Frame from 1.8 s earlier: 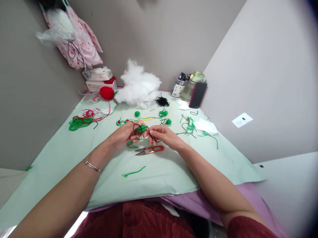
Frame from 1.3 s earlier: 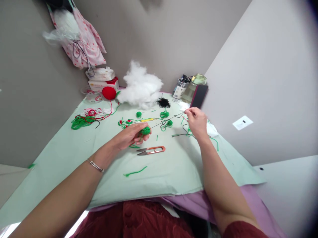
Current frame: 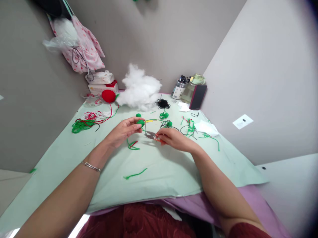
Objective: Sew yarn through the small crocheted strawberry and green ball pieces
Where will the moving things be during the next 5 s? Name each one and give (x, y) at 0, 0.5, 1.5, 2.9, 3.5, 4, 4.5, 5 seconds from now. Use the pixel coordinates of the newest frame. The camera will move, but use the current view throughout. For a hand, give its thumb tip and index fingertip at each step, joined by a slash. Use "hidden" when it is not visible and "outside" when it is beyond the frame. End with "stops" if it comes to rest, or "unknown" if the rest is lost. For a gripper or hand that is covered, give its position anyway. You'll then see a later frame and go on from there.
orange thread snips: (156, 138) (156, 130) (156, 150) (152, 153) stops
left hand: (143, 125)/(145, 121) (146, 130)/(148, 123) (144, 123)/(146, 121) (134, 123)/(139, 119) (143, 126)/(142, 123) (145, 130)/(144, 125) (137, 119)/(137, 120) (137, 121)/(138, 122)
right hand: (159, 137)/(156, 141) (155, 130)/(155, 136) (157, 144)/(155, 142) unknown

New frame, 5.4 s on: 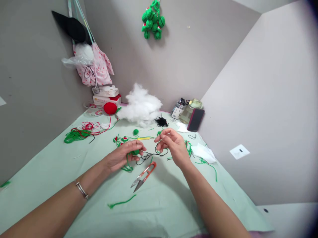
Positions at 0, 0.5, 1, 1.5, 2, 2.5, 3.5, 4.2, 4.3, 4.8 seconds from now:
small green crocheted ball: (136, 151) (122, 154) hidden hidden hidden hidden hidden (140, 143) stops
black yarn strand with needle: (152, 154) (162, 138) (167, 135) (166, 139) (161, 150) (154, 157) (162, 153) (159, 157) (159, 156) (147, 146)
left hand: (143, 147)/(145, 146) (138, 146)/(135, 155) (121, 138)/(121, 143) (117, 146)/(111, 148) (133, 149)/(129, 151) (142, 147)/(138, 150) (143, 145)/(145, 144) (148, 154)/(147, 157) (148, 156)/(145, 157) (135, 137)/(135, 137)
right hand: (161, 135)/(162, 138) (199, 121)/(203, 123) (220, 128)/(221, 129) (222, 132)/(225, 132) (197, 125)/(199, 127) (148, 150)/(150, 153) (139, 158)/(135, 160) (155, 141)/(154, 144) (156, 140)/(155, 143) (146, 151)/(145, 153)

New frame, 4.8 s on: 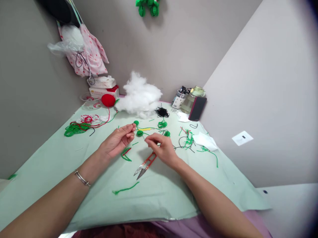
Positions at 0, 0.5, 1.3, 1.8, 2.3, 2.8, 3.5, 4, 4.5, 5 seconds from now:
small green crocheted ball: (167, 134) (167, 134) (167, 134) (167, 134) (167, 134) (167, 134) (148, 144) (156, 135) (150, 139) (147, 141)
black yarn strand with needle: (148, 136) (158, 146) (165, 142) (162, 145) (162, 144) (153, 153) (141, 165) (148, 152) (145, 159) (141, 167)
left hand: (135, 128)/(135, 127) (145, 142)/(144, 144) (125, 121)/(118, 120) (148, 144)/(146, 148) (142, 151)/(138, 156) (129, 182)/(130, 178) (148, 138)/(146, 139) (121, 117)/(119, 122) unknown
right hand: (147, 140)/(146, 143) (153, 133)/(154, 136) (166, 126)/(166, 129) (159, 132)/(159, 136) (162, 134)/(162, 137) (170, 132)/(169, 133) (148, 141)/(152, 142) (159, 132)/(161, 135) (151, 136)/(154, 138) (149, 137)/(152, 140)

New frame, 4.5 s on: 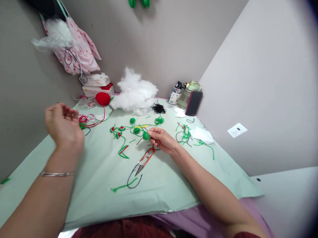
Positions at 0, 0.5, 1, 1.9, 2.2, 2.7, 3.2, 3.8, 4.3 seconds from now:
small green crocheted ball: (146, 136) (143, 137) (135, 128) (136, 128) (137, 130) (139, 133) (141, 133) stops
black yarn strand with needle: (142, 155) (138, 163) (147, 149) (143, 152) stops
right hand: (147, 132)/(151, 134) (145, 133)/(149, 136) (162, 128)/(161, 135) (142, 139)/(140, 142) (142, 139)/(141, 143) (144, 140)/(144, 145) (144, 138)/(145, 142) stops

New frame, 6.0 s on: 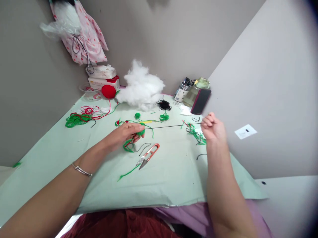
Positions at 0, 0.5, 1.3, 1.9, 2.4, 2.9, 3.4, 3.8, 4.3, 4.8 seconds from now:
small green crocheted ball: (141, 132) (144, 136) (147, 136) (153, 134) (153, 131) (152, 137) (149, 130) (148, 126) stops
black yarn strand with needle: (169, 126) (128, 152) (145, 151) (147, 151) (147, 151) (147, 151) (148, 150) (150, 147) stops
left hand: (147, 128)/(143, 139) (150, 130)/(147, 144) (150, 128)/(150, 143) (154, 132)/(157, 131) (155, 136)/(156, 128) (154, 141)/(151, 137) (152, 135)/(152, 129) (150, 131)/(151, 124) (150, 130)/(145, 125) (150, 130)/(144, 124)
right hand: (206, 106)/(210, 116) (152, 134)/(149, 143) (153, 130)/(149, 138) (160, 127)/(155, 133) (161, 126)/(156, 128) (159, 128)/(155, 134) (154, 135)/(149, 141) (155, 135)/(149, 136) (156, 132)/(153, 134) (152, 136)/(153, 139)

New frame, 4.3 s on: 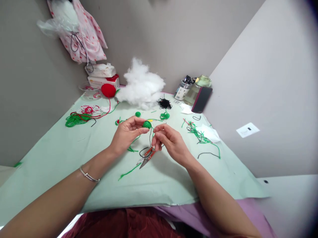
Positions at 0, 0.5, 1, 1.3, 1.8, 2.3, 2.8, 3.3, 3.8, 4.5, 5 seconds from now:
left hand: (150, 130)/(146, 124) (150, 129)/(144, 124) (150, 129)/(145, 126) (150, 128)/(144, 124) (151, 129)/(145, 126) (153, 131)/(147, 128) (152, 129)/(148, 124) (153, 131)/(148, 127) (151, 129)/(147, 126) (154, 131)/(151, 127) (152, 134)/(153, 126)

